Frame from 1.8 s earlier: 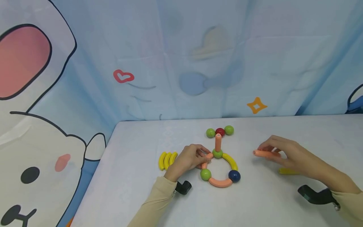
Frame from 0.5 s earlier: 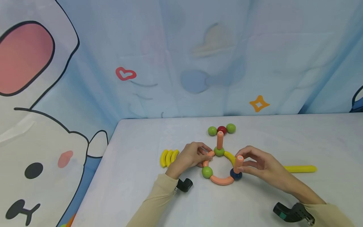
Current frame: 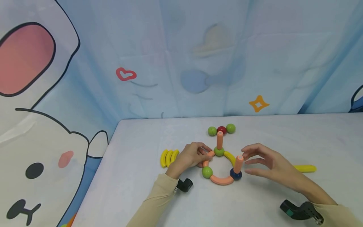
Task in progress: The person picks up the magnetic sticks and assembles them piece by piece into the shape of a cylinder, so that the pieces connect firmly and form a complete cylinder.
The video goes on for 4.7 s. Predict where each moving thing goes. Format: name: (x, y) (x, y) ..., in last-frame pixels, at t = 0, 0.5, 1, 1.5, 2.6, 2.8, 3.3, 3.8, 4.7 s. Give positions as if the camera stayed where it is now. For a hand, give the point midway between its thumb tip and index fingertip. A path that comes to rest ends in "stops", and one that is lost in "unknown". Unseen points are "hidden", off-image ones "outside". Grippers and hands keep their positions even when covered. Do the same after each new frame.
yellow straight magnetic stick: (302, 169) (302, 169) (294, 169) (254, 133) (204, 160) (206, 159) (205, 161) stops
right hand: (252, 159) (293, 167) (294, 168) (259, 136) (213, 158) (214, 158) (213, 160) (210, 162) (211, 162)

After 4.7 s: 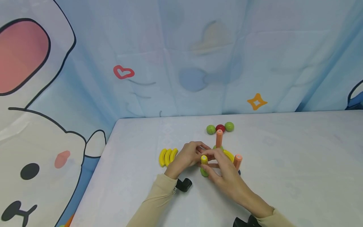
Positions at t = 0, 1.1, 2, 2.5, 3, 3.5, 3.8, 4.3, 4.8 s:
green magnetic ball: (229, 127) (229, 127) (229, 127) (229, 127) (229, 127) (229, 127) (230, 126) (240, 131) (229, 124)
left hand: (217, 152) (213, 165) (217, 170) (219, 171) (219, 171) (220, 170) (219, 169) (208, 158) (214, 154)
right hand: (211, 160) (266, 135) (260, 144) (257, 147) (256, 148) (250, 133) (237, 127) (243, 131) (234, 125)

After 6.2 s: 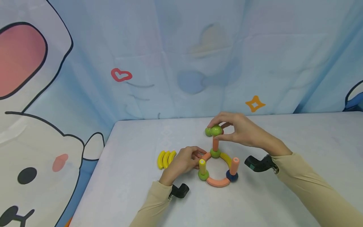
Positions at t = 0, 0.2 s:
right hand: (222, 133) (225, 122)

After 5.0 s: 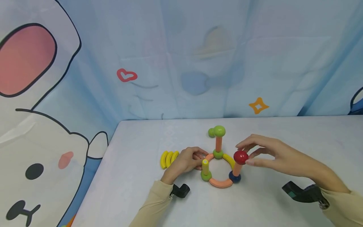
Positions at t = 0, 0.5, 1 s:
left hand: (215, 157) (215, 156) (222, 131)
right hand: (249, 153) (243, 159) (243, 160)

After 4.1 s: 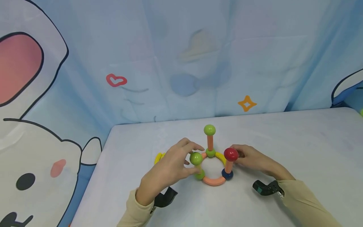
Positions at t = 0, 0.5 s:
left hand: (211, 160) (205, 142)

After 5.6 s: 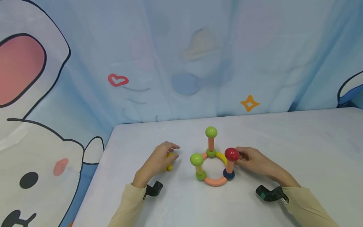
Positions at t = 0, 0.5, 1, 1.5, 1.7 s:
yellow curved magnetic stick: (171, 156) (172, 160) (180, 168) (178, 159) (181, 153)
left hand: (189, 151) (189, 157) (192, 168) (190, 159) (194, 152)
right hand: (237, 158) (238, 159) (238, 158) (243, 143) (240, 130)

